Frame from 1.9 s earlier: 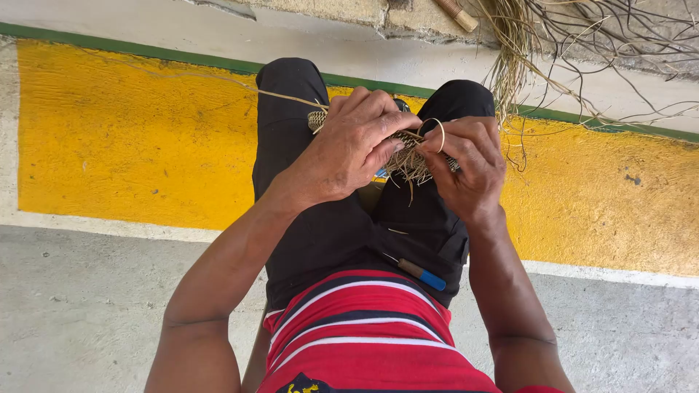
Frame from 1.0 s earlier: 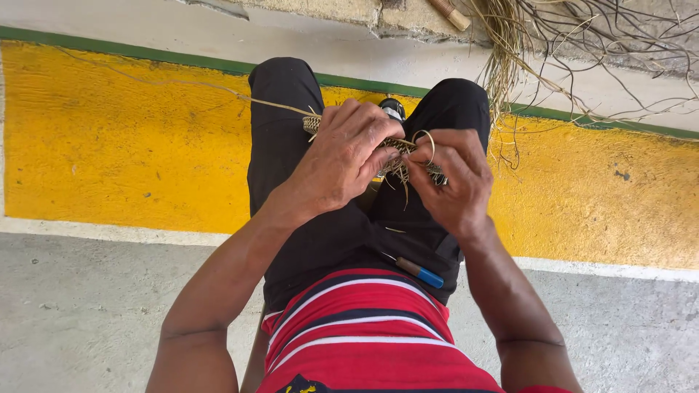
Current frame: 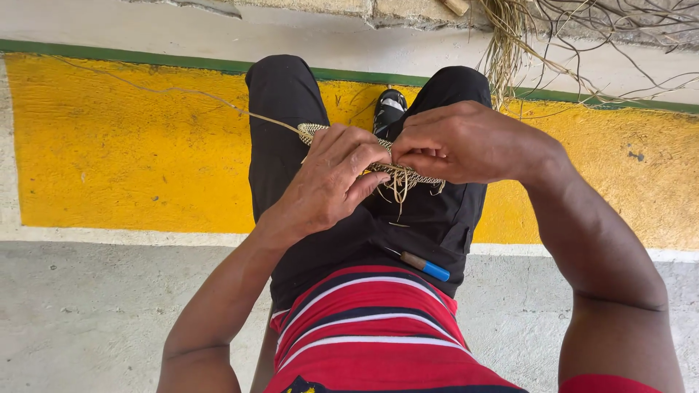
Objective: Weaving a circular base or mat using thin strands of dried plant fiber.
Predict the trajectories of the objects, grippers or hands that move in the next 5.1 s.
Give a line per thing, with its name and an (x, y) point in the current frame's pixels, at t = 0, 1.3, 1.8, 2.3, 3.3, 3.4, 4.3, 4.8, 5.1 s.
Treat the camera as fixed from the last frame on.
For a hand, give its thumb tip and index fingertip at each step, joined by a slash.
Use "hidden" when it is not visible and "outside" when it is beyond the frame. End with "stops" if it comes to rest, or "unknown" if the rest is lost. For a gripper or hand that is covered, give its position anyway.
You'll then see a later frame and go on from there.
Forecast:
round woven fiber base: (380, 159) (399, 161) (379, 167) (374, 162) (388, 158) (387, 156) (391, 140) (391, 142) (387, 143)
left hand: (387, 182)/(386, 157) (382, 179)/(386, 142) (377, 210)/(373, 183) (374, 196)/(350, 198) (395, 178)/(388, 166) (398, 176)/(387, 164) (388, 135)/(418, 107) (390, 130)/(420, 101) (392, 151)/(414, 104)
right hand: (407, 167)/(399, 159) (434, 79)/(432, 100) (423, 207)/(430, 189) (414, 207)/(411, 193) (417, 148)/(412, 147) (407, 142)/(409, 145) (423, 138)/(435, 133) (418, 127)/(431, 122) (433, 134)/(435, 125)

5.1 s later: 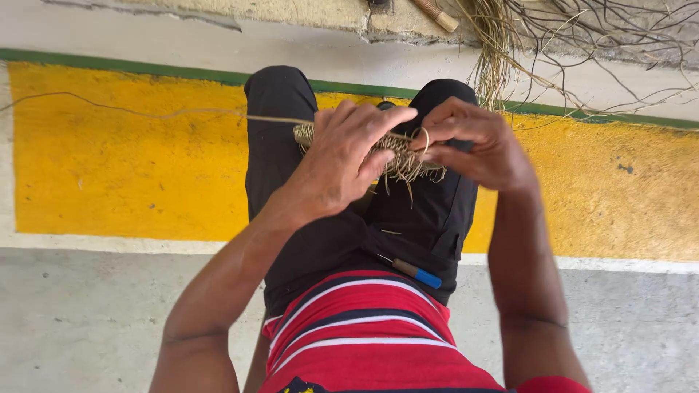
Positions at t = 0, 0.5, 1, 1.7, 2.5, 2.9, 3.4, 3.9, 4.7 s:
left hand: (390, 156)/(411, 112) (395, 155)/(396, 149) (397, 134)/(408, 124) (397, 130)/(408, 121) (399, 129)/(413, 117) (397, 140)/(413, 131) (391, 150)/(412, 139) (395, 139)/(396, 124) (390, 150)/(406, 124)
right hand: (429, 142)/(431, 133) (414, 131)/(414, 125) (419, 80)/(445, 102) (421, 146)/(426, 130) (413, 138)/(426, 134) (413, 132)/(407, 111) (411, 127)/(398, 119) (413, 118)/(405, 109) (425, 142)/(411, 133)

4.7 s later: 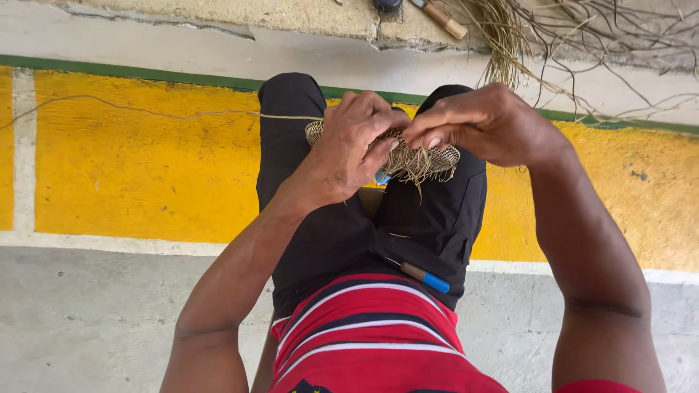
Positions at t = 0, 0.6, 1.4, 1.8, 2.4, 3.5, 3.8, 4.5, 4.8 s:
round woven fiber base: (391, 153) (385, 150) (391, 155) (390, 156) (385, 155) (389, 158) (394, 168) (397, 148) (393, 146)
blue-handled awl: (423, 276) (423, 276) (423, 276) (423, 276) (423, 276) (423, 276) (423, 276) (432, 231) (427, 188)
left hand: (391, 149)/(407, 122) (393, 143)/(413, 113) (400, 141)/(418, 114) (396, 147)/(414, 116) (389, 154)/(403, 118) (406, 166)/(407, 140) (405, 169)/(409, 146) (404, 152)/(399, 130) (405, 157)/(396, 135)
right hand: (426, 140)/(412, 130) (418, 130)/(422, 127) (414, 131)/(425, 135) (411, 140)/(423, 133) (411, 166)/(419, 149) (430, 177)/(431, 163) (425, 184)/(429, 173) (420, 240)/(424, 208) (421, 191)/(425, 163)

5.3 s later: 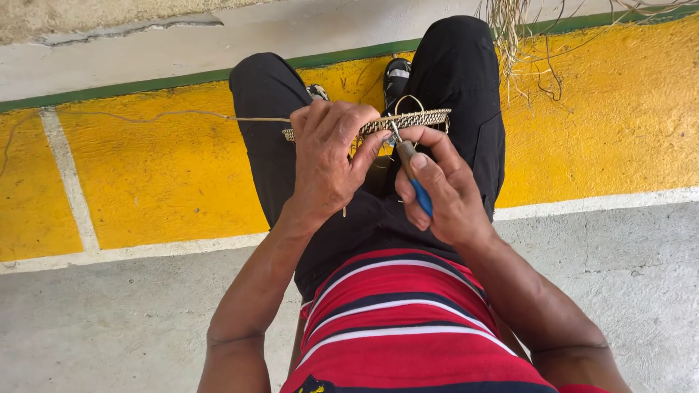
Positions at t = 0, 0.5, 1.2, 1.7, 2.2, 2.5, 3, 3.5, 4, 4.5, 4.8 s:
round woven fiber base: (371, 124) (367, 126) (365, 128) (365, 134) (362, 134) (363, 130) (364, 132) (365, 131) (365, 122) (370, 136) (361, 136)
blue-handled awl: (414, 169) (411, 169) (409, 171) (406, 175) (405, 169) (405, 168) (397, 168) (395, 168) (403, 177) (422, 245) (422, 245)
left hand: (388, 134)/(376, 116) (384, 133)/(369, 111) (386, 135)/(370, 116) (385, 144)/(373, 124) (385, 141)/(365, 120) (386, 136)/(366, 114) (385, 139)/(364, 120) (386, 138)/(365, 108) (391, 125)/(369, 98) (387, 146)/(376, 115) (376, 145)/(369, 109)
right hand: (421, 156)/(404, 136) (415, 162)/(395, 134) (412, 162)/(394, 134) (409, 165)/(394, 142) (407, 169)/(392, 137) (411, 164)/(392, 137) (397, 166)/(385, 138) (397, 165)/(383, 132) (405, 180)/(399, 147) (435, 230)/(438, 220) (409, 101)/(404, 83)

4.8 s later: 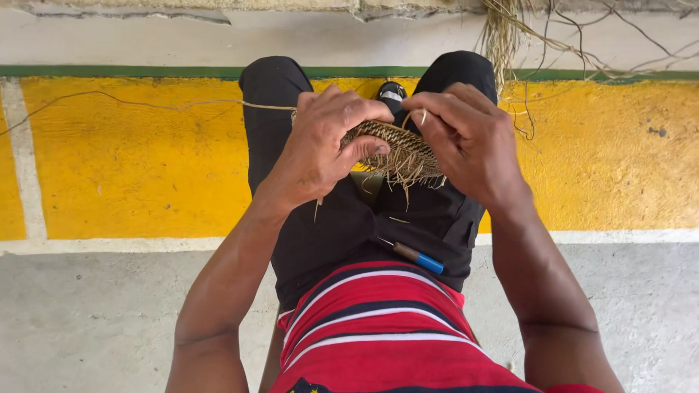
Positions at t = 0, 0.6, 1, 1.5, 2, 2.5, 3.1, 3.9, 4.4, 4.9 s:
left hand: (390, 152)/(389, 117) (396, 137)/(393, 129) (393, 136)/(409, 129) (394, 135)/(412, 126) (392, 139)/(418, 118) (391, 144)/(410, 136) (389, 128)/(389, 119) (386, 136)/(408, 127) (394, 135)/(414, 124) (400, 140)/(416, 123)
right hand: (425, 115)/(421, 97) (425, 98)/(424, 121) (417, 166)/(412, 150) (420, 153)/(426, 142) (405, 146)/(420, 146) (427, 118)/(421, 115) (416, 109)/(404, 102) (412, 156)/(407, 142) (416, 144)/(416, 142) (419, 142)/(421, 140)

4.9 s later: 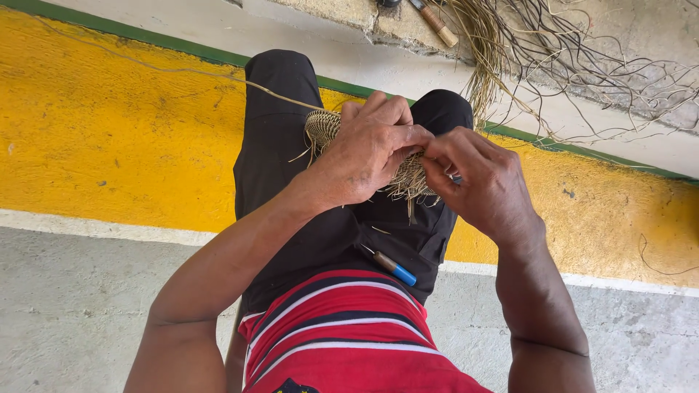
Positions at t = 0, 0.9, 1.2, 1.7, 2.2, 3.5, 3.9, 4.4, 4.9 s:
blue-handled awl: (393, 266) (393, 266) (393, 266) (393, 266) (393, 266) (393, 266) (393, 266) (404, 250) (402, 223)
left hand: (412, 157)/(432, 145) (395, 168)/(424, 164) (408, 157)/(408, 146) (399, 151)/(400, 141) (375, 155)/(390, 142) (410, 162)/(411, 127) (401, 163)/(393, 145) (388, 168)/(389, 144) (392, 175)/(396, 151)
right hand: (431, 162)/(438, 160) (417, 157)/(409, 147) (418, 152)/(408, 144) (408, 151)/(414, 156) (406, 162)/(406, 148) (404, 160)/(404, 147) (407, 221)/(413, 215) (390, 256)/(400, 221) (399, 209)/(398, 186)

